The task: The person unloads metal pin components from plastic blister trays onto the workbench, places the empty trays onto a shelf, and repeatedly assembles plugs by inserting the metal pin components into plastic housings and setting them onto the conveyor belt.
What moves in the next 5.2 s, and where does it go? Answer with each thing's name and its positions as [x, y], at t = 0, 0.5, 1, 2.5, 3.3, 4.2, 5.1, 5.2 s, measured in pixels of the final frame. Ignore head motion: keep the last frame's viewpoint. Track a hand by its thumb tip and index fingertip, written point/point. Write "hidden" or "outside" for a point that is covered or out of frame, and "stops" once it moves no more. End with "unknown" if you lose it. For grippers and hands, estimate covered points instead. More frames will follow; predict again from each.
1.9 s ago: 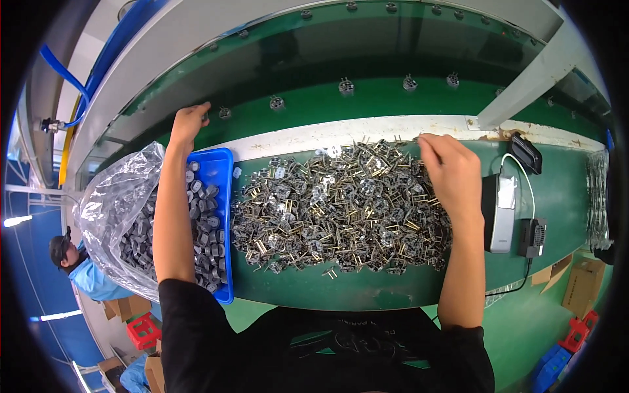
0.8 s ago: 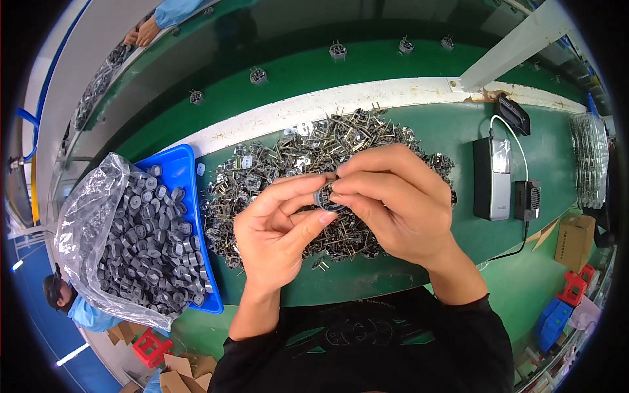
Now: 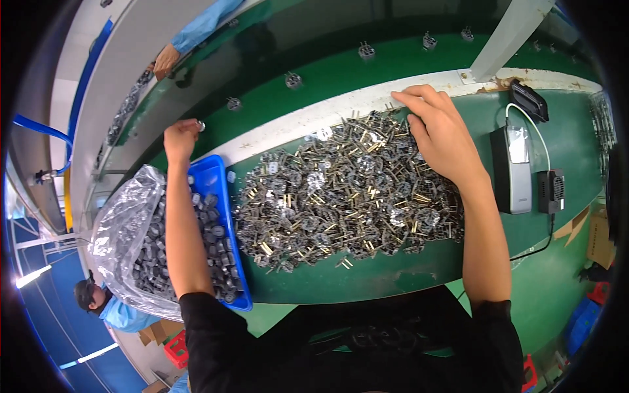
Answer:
grey plastic plug housing: hidden hidden [208, 181] hidden [214, 132] stops
metal two-pin insert: hidden [406, 96] [379, 161] hidden [192, 149] stops
clear plastic bag of housings: [133, 241] [133, 241] [133, 241] [133, 241] [151, 254] [145, 255] stops
left hand: [199, 124]/[197, 121] [207, 186]/[202, 184] [205, 183]/[203, 165] [186, 141]/[181, 138] [185, 313]/[182, 294] [228, 245]/[197, 266] [240, 259]/[207, 284] [236, 250]/[203, 275]
right hand: [414, 118]/[404, 104] [420, 109]/[415, 98] [383, 164]/[375, 147] [413, 126]/[409, 114] [421, 117]/[418, 105] stops

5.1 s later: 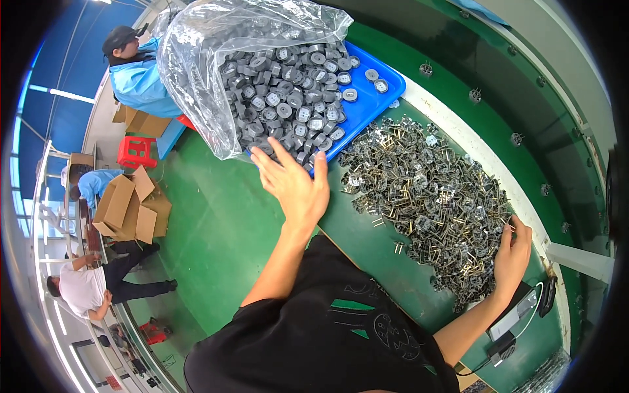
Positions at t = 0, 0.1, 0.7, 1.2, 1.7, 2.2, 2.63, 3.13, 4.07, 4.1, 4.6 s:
grey plastic plug housing: hidden hidden hidden hidden hidden hidden hidden hidden [480, 218] [477, 211] [467, 227]
metal two-pin insert: hidden hidden hidden hidden hidden hidden hidden hidden [512, 236] [507, 243] [473, 229]
grey plastic plug housing: hidden hidden hidden hidden hidden hidden hidden hidden [486, 214] [479, 205] [463, 218]
left hand: [322, 155]/[269, 140] [331, 147]/[278, 130] [363, 110]/[336, 86] unknown
right hand: [511, 228]/[514, 219] [511, 228]/[515, 220] [510, 229]/[514, 220] [510, 232]/[515, 225] [511, 231]/[514, 224] [510, 232]/[514, 225] [510, 231]/[514, 223] [510, 229]/[515, 221] [525, 241]/[529, 234] [521, 244]/[528, 236] [486, 238]/[495, 231]

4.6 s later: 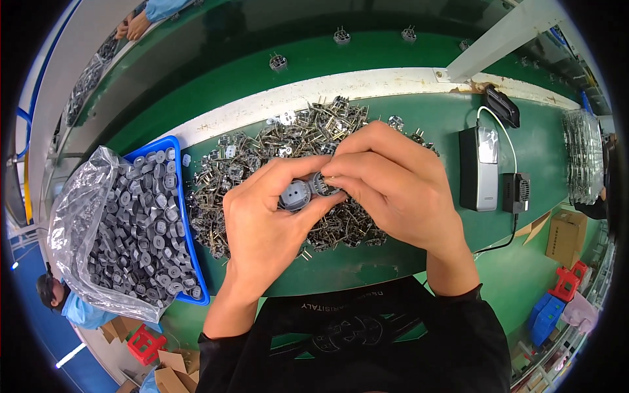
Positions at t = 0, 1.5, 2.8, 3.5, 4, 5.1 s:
grey plastic plug housing: [322, 185] [357, 34] stops
metal two-pin insert: [326, 182] [357, 32] stops
grey plastic plug housing: [295, 196] [282, 165] [202, 71] [302, 34] stops
metal two-pin insert: hidden [376, 145] [204, 72] [232, 55] stops
grey plastic plug housing: hidden hidden hidden [174, 179] [245, 175] [254, 164]
metal two-pin insert: hidden hidden hidden hidden [330, 177] [259, 161]
left hand: [337, 196]/[324, 160] [293, 188]/[277, 137] [202, 66]/[200, 66] [176, 192]/[168, 167] [253, 187]/[224, 150] [259, 155]/[267, 128]
right hand: [342, 179]/[337, 167] [387, 143]/[385, 129] [416, 136]/[417, 120] [407, 121]/[410, 115] [329, 176]/[335, 164] [336, 163]/[339, 145]

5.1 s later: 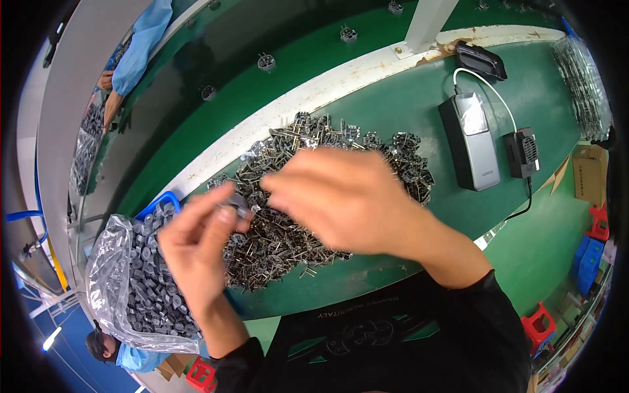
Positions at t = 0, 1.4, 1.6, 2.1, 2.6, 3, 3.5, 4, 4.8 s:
grey plastic plug housing: [236, 207] [200, 102] stops
metal two-pin insert: [239, 204] [199, 101] stops
grey plastic plug housing: hidden [128, 241] [140, 246] [254, 234] [256, 236] [179, 141] [181, 123] stops
metal two-pin insert: hidden [348, 129] [314, 175] [265, 228] [261, 232] [179, 138] [181, 121] stops
grey plastic plug housing: hidden [157, 232] [225, 253] [225, 253] [225, 253] [225, 253] [225, 253] [221, 259] [274, 207]
metal two-pin insert: hidden hidden hidden hidden hidden hidden hidden [366, 125] [299, 200]
left hand: [225, 208]/[224, 182] [145, 228]/[141, 217] [162, 231]/[160, 204] [285, 241]/[265, 202] [290, 243]/[273, 203] [178, 139]/[178, 132] [190, 192]/[187, 192] [224, 263]/[216, 247] [291, 217]/[270, 175]
right hand: [294, 195]/[289, 178] [354, 130]/[343, 122] [325, 172]/[314, 170] [290, 219]/[282, 212] [293, 221]/[279, 213] [368, 126]/[367, 119] [367, 131]/[362, 123] [368, 127]/[362, 117] [313, 196]/[306, 193]

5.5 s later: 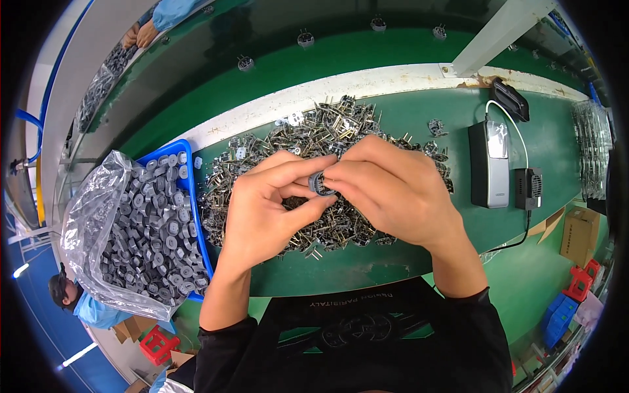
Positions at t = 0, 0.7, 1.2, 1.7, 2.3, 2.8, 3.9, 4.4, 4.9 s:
grey plastic plug housing: [320, 184] [209, 81] [258, 61] stops
metal two-pin insert: [325, 182] [214, 75] [183, 88] stops
grey plastic plug housing: hidden hidden hidden [179, 161] [147, 155] [328, 201] [203, 88] [254, 60] [254, 60]
metal two-pin insert: hidden hidden [426, 112] [385, 127] [368, 154] [333, 198] [204, 86] [255, 58] [255, 58]
grey plastic plug housing: hidden hidden hidden hidden [165, 164] [300, 208] hidden [265, 158] [318, 202]
metal two-pin insert: hidden hidden hidden hidden hidden hidden [415, 130] [368, 168] [336, 192]
left hand: [325, 200]/[332, 155] [208, 80]/[208, 75] [179, 157]/[174, 148] [184, 162]/[174, 153] [151, 157]/[151, 157] [334, 215]/[329, 177] [200, 87]/[199, 87] [262, 169]/[261, 135] [345, 219]/[308, 186]
right hand: [346, 181]/[346, 171] [435, 120]/[446, 119] [423, 121]/[421, 105] [385, 133]/[376, 119] [367, 158]/[359, 143] [348, 191]/[344, 178] [425, 129]/[422, 119] [370, 161]/[368, 144] [341, 190]/[344, 174]

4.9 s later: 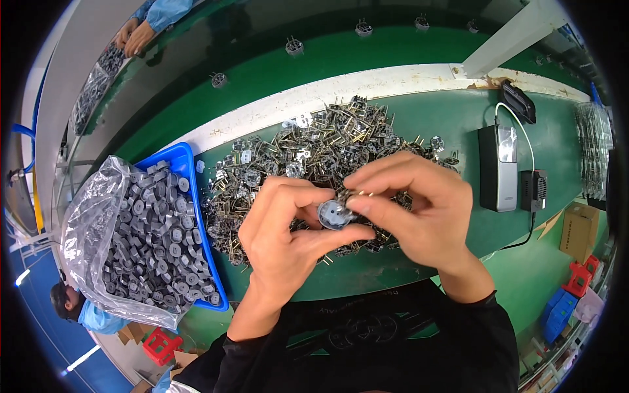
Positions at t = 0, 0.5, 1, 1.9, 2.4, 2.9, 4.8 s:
grey plastic plug housing: [334, 213] [329, 212] [342, 192] [199, 88] stops
metal two-pin insert: [348, 198] [333, 208] [337, 190] [199, 86] stops
grey plastic plug housing: hidden hidden hidden hidden [184, 184] [177, 173] [319, 194]
metal two-pin insert: hidden hidden hidden [432, 144] [447, 130] [425, 129] [325, 191]
left hand: [360, 228]/[323, 196] [356, 214]/[324, 200] [354, 217]/[335, 181] [177, 95]/[180, 96] [186, 192]/[183, 173] [175, 183]/[171, 171] [324, 213]/[327, 179]
right hand: [359, 201]/[363, 186] [349, 208]/[352, 201] [361, 193]/[361, 186] [445, 151]/[443, 139] [446, 135]/[447, 122] [426, 130]/[435, 128] [346, 210]/[338, 191]

